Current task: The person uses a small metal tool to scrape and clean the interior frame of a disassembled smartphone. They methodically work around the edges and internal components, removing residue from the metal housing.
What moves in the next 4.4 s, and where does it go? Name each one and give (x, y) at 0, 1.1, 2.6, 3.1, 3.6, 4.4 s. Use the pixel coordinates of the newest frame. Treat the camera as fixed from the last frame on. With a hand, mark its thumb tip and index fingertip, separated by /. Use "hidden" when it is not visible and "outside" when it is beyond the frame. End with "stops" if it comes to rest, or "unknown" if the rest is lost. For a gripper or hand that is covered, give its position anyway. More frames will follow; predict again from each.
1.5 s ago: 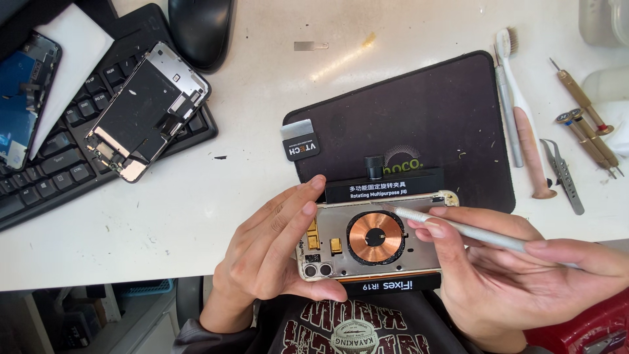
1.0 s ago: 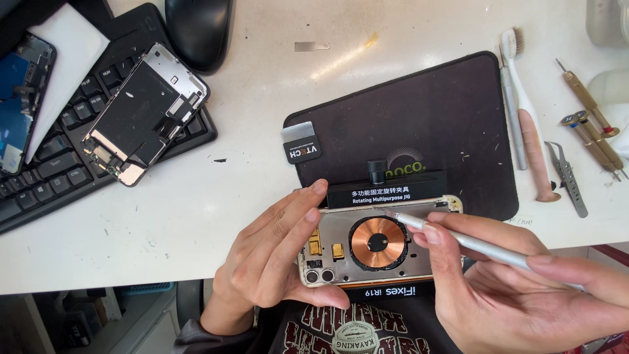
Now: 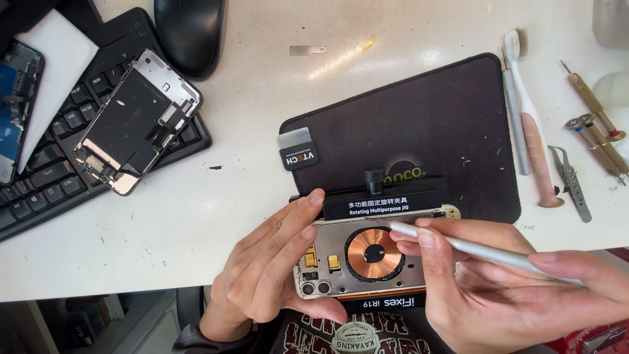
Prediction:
silver metal scraper knife: (474, 249) (479, 259) (523, 266) (564, 256) (548, 253) (544, 246)
right hand: (433, 224)/(491, 214) (422, 242)/(440, 223) (462, 303)/(448, 274) (494, 236)/(495, 221) (472, 237)/(474, 227) (456, 239)/(444, 235)

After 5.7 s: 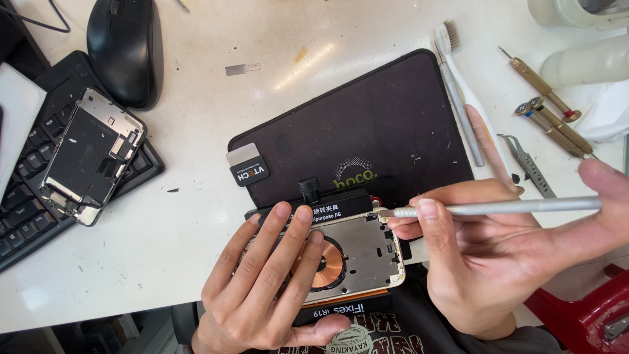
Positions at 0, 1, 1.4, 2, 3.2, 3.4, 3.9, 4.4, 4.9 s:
silver metal scraper knife: (491, 208) (496, 247) (492, 242) (464, 252) (465, 257) (463, 253) (461, 263) (498, 258) (505, 255)
right hand: (428, 201)/(435, 195) (415, 220)/(415, 215) (417, 227)/(419, 219) (413, 226)/(536, 221) (395, 241)/(415, 220) (392, 221)/(434, 204) (401, 228)/(500, 208) (418, 231)/(426, 220) (422, 218)/(439, 199)

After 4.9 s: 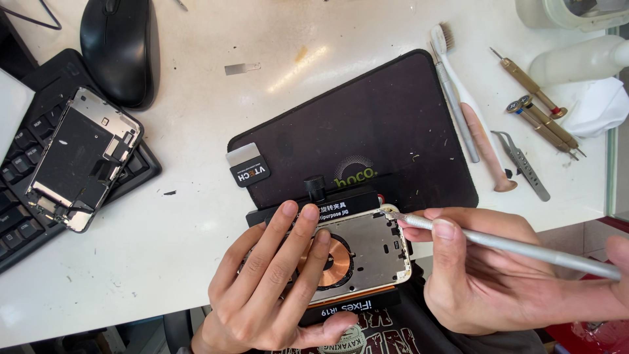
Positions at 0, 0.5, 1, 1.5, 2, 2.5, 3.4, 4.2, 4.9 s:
silver metal scraper knife: (506, 245) (494, 221) (506, 238) (504, 243) (504, 235) (522, 245) (451, 258) (405, 257) (409, 254)
smartphone housing clamped in black jig: (325, 260) (326, 259) (332, 260) (328, 262) (327, 261) (336, 262) (314, 287) (314, 280) (312, 282)
left hand: (359, 317)/(319, 236) (362, 316)/(321, 236) (364, 315)/(325, 235) (359, 308)/(321, 233) (360, 316)/(322, 236) outside/(352, 238) outside/(225, 258) (306, 351)/(242, 242) (305, 351)/(237, 243)
right hand: (426, 213)/(441, 194) (439, 207)/(445, 206) (437, 219)/(438, 210) (438, 211)/(447, 202) (458, 211)/(589, 212) (477, 249)/outside (434, 246)/(435, 234) (391, 241)/(453, 237) (394, 235)/(425, 232)

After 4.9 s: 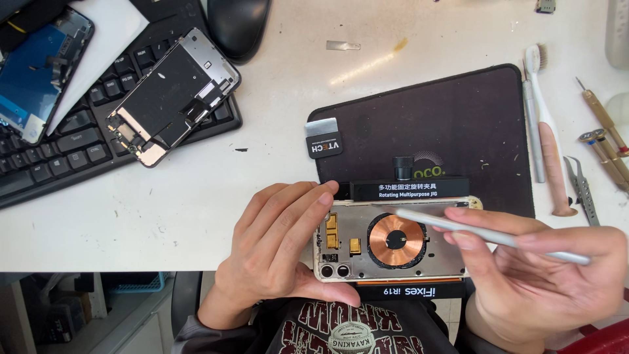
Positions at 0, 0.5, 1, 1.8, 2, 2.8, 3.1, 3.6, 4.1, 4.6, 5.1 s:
silver metal scraper knife: (484, 234) (457, 234) (473, 230) (419, 147) (410, 134) (399, 142) (383, 129) (386, 134) (371, 130) (361, 130) (354, 128)
smartphone housing clamped in black jig: (396, 239) (395, 243) (390, 247) (389, 241) (389, 239) (385, 239) (387, 238) (383, 237) (384, 239) stops
left hand: (363, 311)/(323, 192) (359, 311)/(319, 200) (337, 287)/(312, 206) (350, 308)/(300, 211) (353, 299)/(302, 203) (349, 295)/(303, 203) (347, 293)/(305, 202) stops
right hand: (468, 216)/(508, 214) (452, 227)/(503, 224) (476, 218)/(500, 199) (387, 170)/(457, 59) (374, 160)/(452, 31) (363, 163)/(416, 55) (347, 156)/(388, 47) (352, 150)/(397, 46) (342, 151)/(375, 65) (332, 151)/(360, 55) (328, 153)/(351, 53)

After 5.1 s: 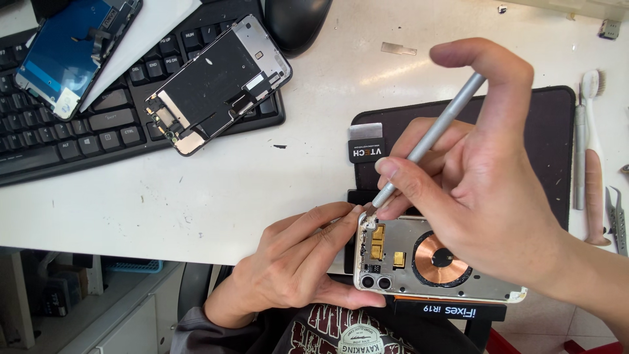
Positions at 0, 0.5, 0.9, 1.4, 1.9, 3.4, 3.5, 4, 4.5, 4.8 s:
silver metal scraper knife: (429, 140) (453, 141) (425, 138) (442, 135) (436, 134) (440, 143) (436, 148) (430, 146) (405, 140) (397, 150)
right hand: (393, 162)/(443, 62) (413, 152)/(480, 52) (402, 148)/(442, 55) (411, 146)/(464, 50) (404, 151)/(451, 59) (404, 154)/(459, 74) (401, 158)/(453, 76) (400, 157)/(448, 75) (380, 163)/(406, 65) (372, 176)/(389, 78)

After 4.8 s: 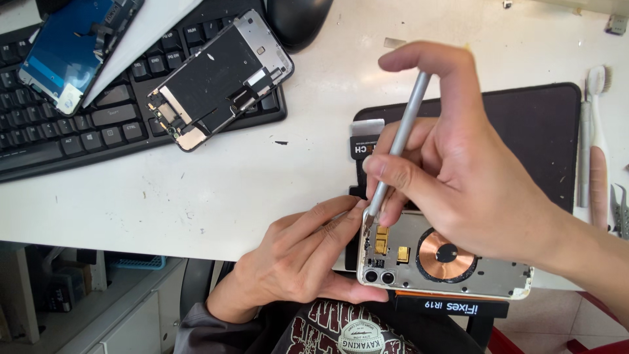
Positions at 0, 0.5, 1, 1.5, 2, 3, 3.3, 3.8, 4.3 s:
silver metal scraper knife: (398, 146) (424, 140) (423, 133) (413, 143) (469, 124) (583, 288) (521, 275) (478, 256) (495, 265)
smartphone housing clamped in black jig: (446, 253) (443, 253) (443, 253) (442, 255) (442, 257) (455, 279) (444, 271) (449, 251) (451, 252)
left hand: (387, 296)/(353, 204) (387, 296)/(350, 207) (385, 296)/(350, 209) (384, 296)/(349, 210) (390, 296)/(368, 212) (382, 321)/(349, 223) (391, 317)/(360, 223) (400, 308)/(370, 218) (395, 309)/(362, 204)
right hand: (374, 171)/(390, 73) (395, 156)/(460, 38) (390, 156)/(441, 64) (389, 157)/(429, 64) (444, 130)/(512, 37) (532, 273)/outside (522, 263)/(579, 266) (470, 266)/(461, 233) (476, 287)/(454, 248)

